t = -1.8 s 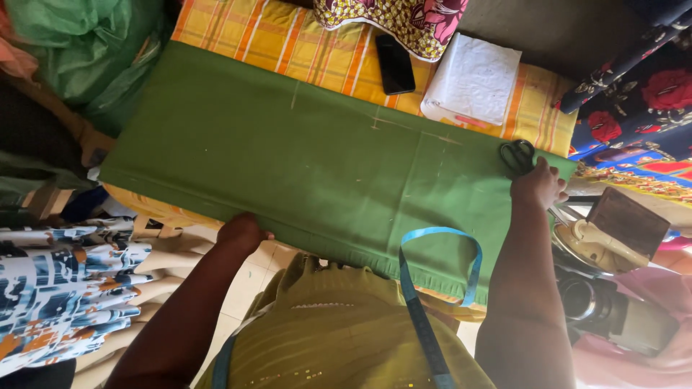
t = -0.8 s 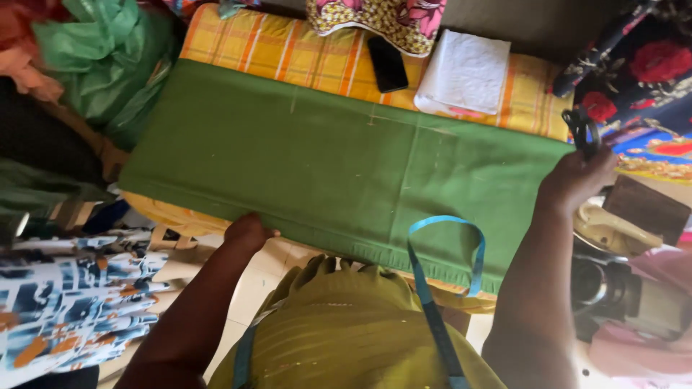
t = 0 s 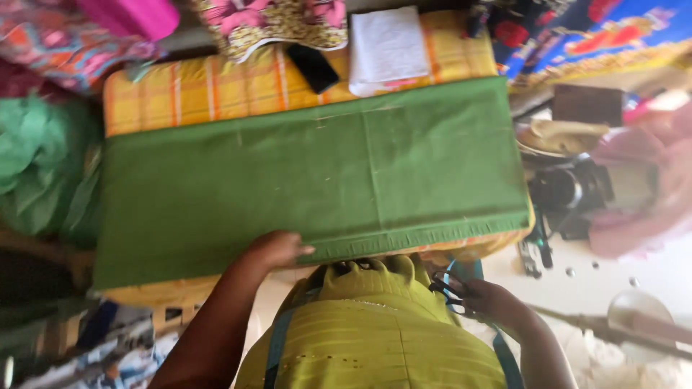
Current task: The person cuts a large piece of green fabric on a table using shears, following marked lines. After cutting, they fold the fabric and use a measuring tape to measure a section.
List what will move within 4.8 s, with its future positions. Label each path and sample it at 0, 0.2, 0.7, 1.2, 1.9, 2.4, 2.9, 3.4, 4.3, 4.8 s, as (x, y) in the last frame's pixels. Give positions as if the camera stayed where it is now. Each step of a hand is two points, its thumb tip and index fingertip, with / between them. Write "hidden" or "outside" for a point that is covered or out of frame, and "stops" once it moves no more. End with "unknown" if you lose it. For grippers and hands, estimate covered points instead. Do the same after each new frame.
black-handled metal shears: (463, 297) (454, 259) (366, 213) (433, 246) (466, 263) (465, 239) (464, 236) (457, 226) (459, 202) (467, 195)
left hand: (314, 249)/(297, 255) (376, 225)/(379, 232) (381, 204)/(381, 210) (407, 213)/(408, 197) (399, 220)/(395, 191) (399, 220)/(396, 191) (399, 221)/(396, 191) (398, 222)/(396, 192) (398, 217)/(395, 194) (398, 216)/(396, 192)
right hand: (462, 305)/(462, 300) (441, 268)/(449, 253) (387, 274)/(369, 252) (414, 280)/(421, 270) (456, 279)/(454, 290) (450, 252)/(452, 263) (447, 252)/(449, 267) (443, 231)/(437, 247) (441, 197)/(434, 214) (453, 187)/(441, 200)

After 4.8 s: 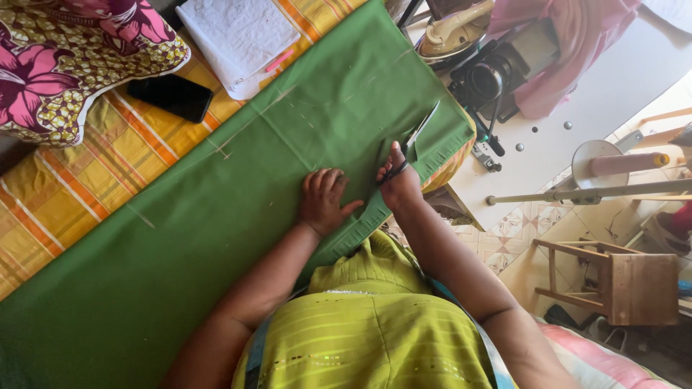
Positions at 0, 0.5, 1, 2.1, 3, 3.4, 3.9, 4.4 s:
black-handled metal shears: (412, 142) (416, 134) (420, 129) (431, 199) (474, 234) (492, 199) (491, 187) (485, 172)
left hand: (363, 201)/(346, 180) (362, 201)/(346, 178) (362, 201)/(346, 180) (364, 203)/(348, 182) (367, 204)/(351, 183) (372, 202)/(356, 180) (386, 188)/(359, 178) (392, 186)/(362, 176)
right hand: (395, 142)/(390, 160) (406, 127)/(398, 146) (407, 125)/(401, 143) (421, 211)/(420, 223) (468, 253)/(469, 262) (489, 229)/(496, 230) (492, 217)/(496, 217) (486, 200)/(493, 202)

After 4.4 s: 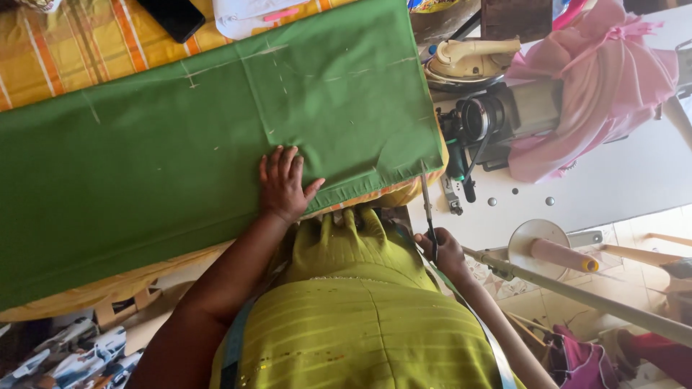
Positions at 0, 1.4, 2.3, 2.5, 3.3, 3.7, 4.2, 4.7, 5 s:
black-handled metal shears: (427, 207) (428, 194) (404, 176) (400, 169) (397, 154) (404, 154) (426, 174) (433, 165) (433, 154)
left hand: (324, 181)/(300, 159) (323, 179)/(299, 160) (322, 180)/(297, 159) (322, 180)/(297, 160) (318, 179)/(294, 158) (319, 179)/(295, 158) (320, 179)/(296, 158) (318, 179)/(299, 158) (337, 155)/(322, 131)
right hand: (414, 234)/(423, 239) (412, 217)/(426, 226) (384, 194)/(391, 209) (379, 180)/(378, 200) (381, 153)/(379, 174) (386, 158)/(382, 177) (410, 194)/(419, 207) (418, 186)/(430, 198) (414, 185)/(434, 192)

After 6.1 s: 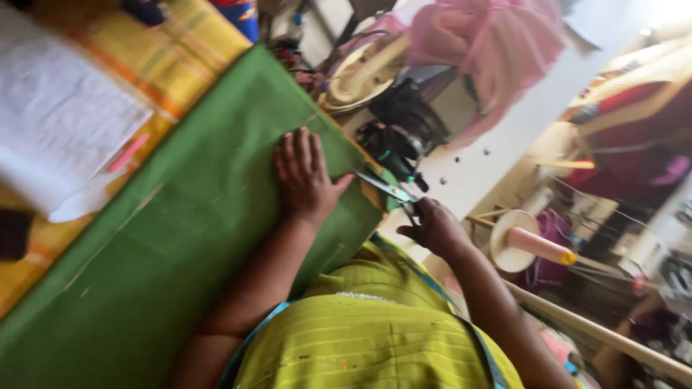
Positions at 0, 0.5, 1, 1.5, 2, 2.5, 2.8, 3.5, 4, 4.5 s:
black-handled metal shears: (397, 194) (390, 187) (388, 177) (381, 172) (376, 171) (378, 169) (401, 189) (388, 179) (400, 190) (389, 184)
right hand: (399, 229)/(417, 213) (388, 227)/(409, 208) (387, 213)/(408, 198) (380, 210)/(399, 189) (380, 203)/(398, 193) (377, 208)/(402, 193) (401, 228)/(421, 211) (384, 217)/(407, 201) (399, 226)/(419, 212) (384, 221)/(406, 205)

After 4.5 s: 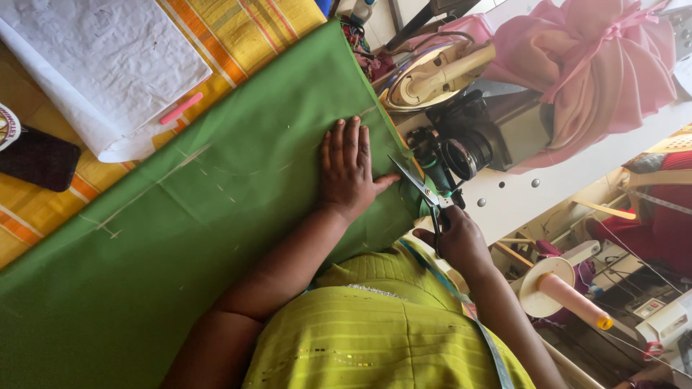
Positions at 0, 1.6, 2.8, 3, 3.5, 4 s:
black-handled metal shears: (430, 197) (409, 170) (428, 110) (427, 101) (392, 101) (381, 110)
left hand: (403, 175)/(364, 128) (403, 175)/(364, 127) (397, 177)/(367, 137) (396, 177)/(371, 141) stops
right hand: (415, 234)/(441, 222) (398, 206)/(422, 194) (503, 124)/(470, 137) (476, 106)/(470, 105) (427, 121)/(430, 89) (418, 130)/(418, 97)

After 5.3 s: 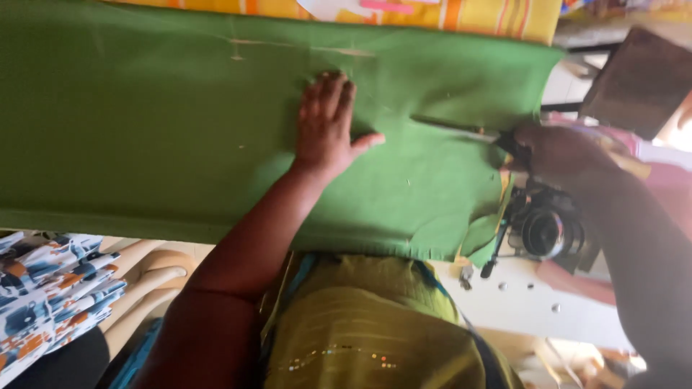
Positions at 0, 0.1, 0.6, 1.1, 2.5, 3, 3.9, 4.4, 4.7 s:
black-handled metal shears: (481, 134) (475, 140) (452, 137) (422, 144) (367, 114) (426, 63) (391, 57) (362, 54) (356, 50)
left hand: (386, 135)/(352, 89) (387, 144)/(352, 89) (387, 144)/(350, 89) (384, 149)/(346, 96) (358, 124)/(347, 96) stops
right hand: (504, 163)/(507, 149) (493, 175)/(506, 150) (461, 183)/(487, 170) (421, 182)/(442, 173) (364, 153)/(379, 163) (448, 113)/(476, 86) (421, 105)/(444, 75) (389, 101)/(406, 72) (390, 94)/(411, 72)

